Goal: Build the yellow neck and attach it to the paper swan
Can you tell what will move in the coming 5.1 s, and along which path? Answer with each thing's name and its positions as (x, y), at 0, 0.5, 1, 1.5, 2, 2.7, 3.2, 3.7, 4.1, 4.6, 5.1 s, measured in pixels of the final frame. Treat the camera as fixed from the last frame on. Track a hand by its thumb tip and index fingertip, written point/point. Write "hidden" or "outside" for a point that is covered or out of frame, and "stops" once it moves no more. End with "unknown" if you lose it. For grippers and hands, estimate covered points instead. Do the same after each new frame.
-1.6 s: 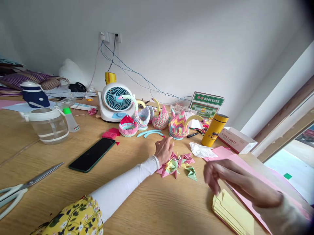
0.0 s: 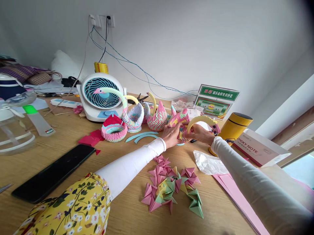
pile of folded paper triangles: (171, 185) (171, 185) (171, 185) (171, 185) (171, 185) (173, 184) (171, 185) (176, 183) (176, 184) (175, 184) (180, 179)
left hand: (184, 141)/(183, 127) (183, 143)/(182, 128) (182, 143)/(182, 128) (182, 143)/(182, 127) (181, 143)/(183, 127) (161, 165)/(167, 159) (154, 167)/(165, 162) (167, 207)/(168, 176) (167, 203)/(167, 172) (162, 195)/(163, 173) (178, 195)/(174, 164)
right hand: (181, 137)/(178, 126) (180, 136)/(177, 125) (178, 135)/(177, 123) (178, 136)/(177, 128) (185, 136)/(185, 127) (194, 199)/(189, 176) (190, 200)/(186, 179) (193, 209)/(185, 187) (191, 216)/(183, 197) (183, 221)/(176, 211) (183, 227)/(174, 212)

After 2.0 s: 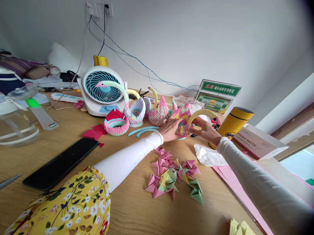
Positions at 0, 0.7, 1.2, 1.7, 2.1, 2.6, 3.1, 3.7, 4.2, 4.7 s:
pile of folded paper triangles: (173, 175) (175, 175) (173, 175) (177, 173) (177, 174) (177, 174) (182, 170) (178, 168) stops
stack of yellow paper slips: (241, 228) (241, 228) (241, 228) (241, 228) (241, 228) (241, 228) (241, 228) (241, 228) (237, 230) (192, 226)
left hand: (182, 137)/(184, 121) (163, 157)/(168, 151) (157, 159)/(167, 155) (169, 195)/(170, 167) (169, 191)/(168, 164) (165, 184)/(165, 165) (179, 185)/(176, 157) (179, 223)/(181, 190) outside/(192, 220) outside/(181, 199)
right hand: (186, 130)/(186, 121) (195, 187)/(190, 167) (190, 189)/(187, 170) (193, 197)/(185, 177) (191, 202)/(184, 186) (184, 207)/(177, 198) (184, 211)/(176, 199) outside/(257, 226) outside/(240, 223) outside/(190, 220)

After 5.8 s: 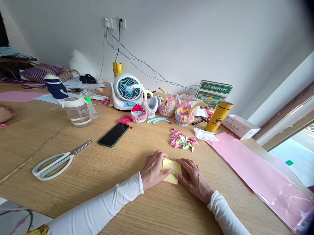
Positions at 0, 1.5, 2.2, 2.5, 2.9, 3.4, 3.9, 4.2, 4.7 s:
single yellow paper slip: (172, 167) (177, 167) (178, 166) (178, 166) (179, 167) (178, 167) (179, 167) (178, 166) (178, 164)
left hand: (170, 170)/(168, 160) (175, 165)/(173, 168) (175, 164)/(179, 163) (176, 165)/(179, 164) (178, 167)/(181, 164) (178, 167)/(181, 163) (177, 166)/(178, 168) (173, 163)/(175, 164) (173, 164)/(175, 158)
right hand: (177, 174)/(175, 161) (181, 166)/(181, 168) (182, 165)/(182, 166) (182, 165)/(181, 165) (184, 165)/(182, 164) (185, 166)/(182, 164) (185, 166)/(184, 168) (187, 163)/(185, 165) (184, 164)/(182, 163)

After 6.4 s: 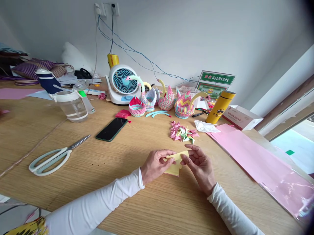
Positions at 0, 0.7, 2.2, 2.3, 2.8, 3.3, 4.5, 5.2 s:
single yellow paper slip: (178, 157) (178, 158) (177, 159) (177, 159) (178, 158) (177, 158) (176, 153) (181, 148)
left hand: (178, 159)/(178, 156) (177, 160)/(178, 166) (179, 164)/(178, 164) (179, 163)/(177, 165) (178, 162)/(179, 166) (178, 162)/(177, 165) (177, 153)/(175, 160) (184, 149)/(181, 155)
right hand: (183, 156)/(185, 147) (182, 157)/(184, 148) (180, 158)/(182, 157) (180, 158)/(181, 158) (179, 157)/(180, 158) (178, 156)/(180, 158) (184, 149)/(181, 155) (183, 151)/(181, 158)

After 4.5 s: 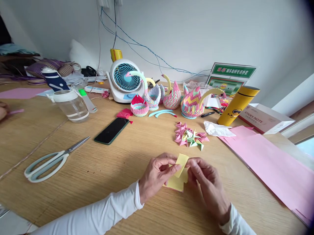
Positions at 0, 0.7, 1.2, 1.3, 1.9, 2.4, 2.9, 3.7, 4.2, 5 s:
single yellow paper slip: (181, 164) (187, 159) (185, 162) (184, 162) (192, 168) (193, 171) (194, 169) (193, 159) (188, 163) (188, 171)
left hand: (182, 166)/(179, 173) (190, 162)/(188, 168) (197, 167)/(190, 167) (196, 166)/(189, 165) (189, 166)/(185, 168) (191, 169)/(187, 174) (192, 169)/(187, 173) (188, 164)/(185, 165) (187, 165)/(184, 167) (190, 166)/(184, 170)
right hand: (192, 161)/(187, 167) (190, 164)/(187, 170) (189, 169)/(189, 173) (187, 170)/(188, 174) (196, 162)/(197, 164) (191, 164)/(192, 168) (204, 156)/(201, 159) (191, 163)/(193, 170) (187, 168)/(189, 169) (190, 168)/(187, 166)

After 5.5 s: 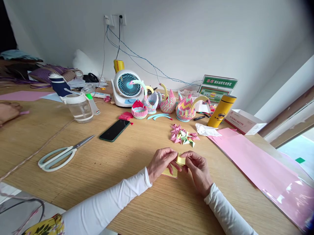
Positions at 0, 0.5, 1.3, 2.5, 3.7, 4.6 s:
left hand: (182, 153)/(179, 159) (184, 158)/(180, 153) (179, 161)/(181, 150) (185, 160)/(182, 160) (184, 156)/(181, 156) (184, 157)/(182, 160)

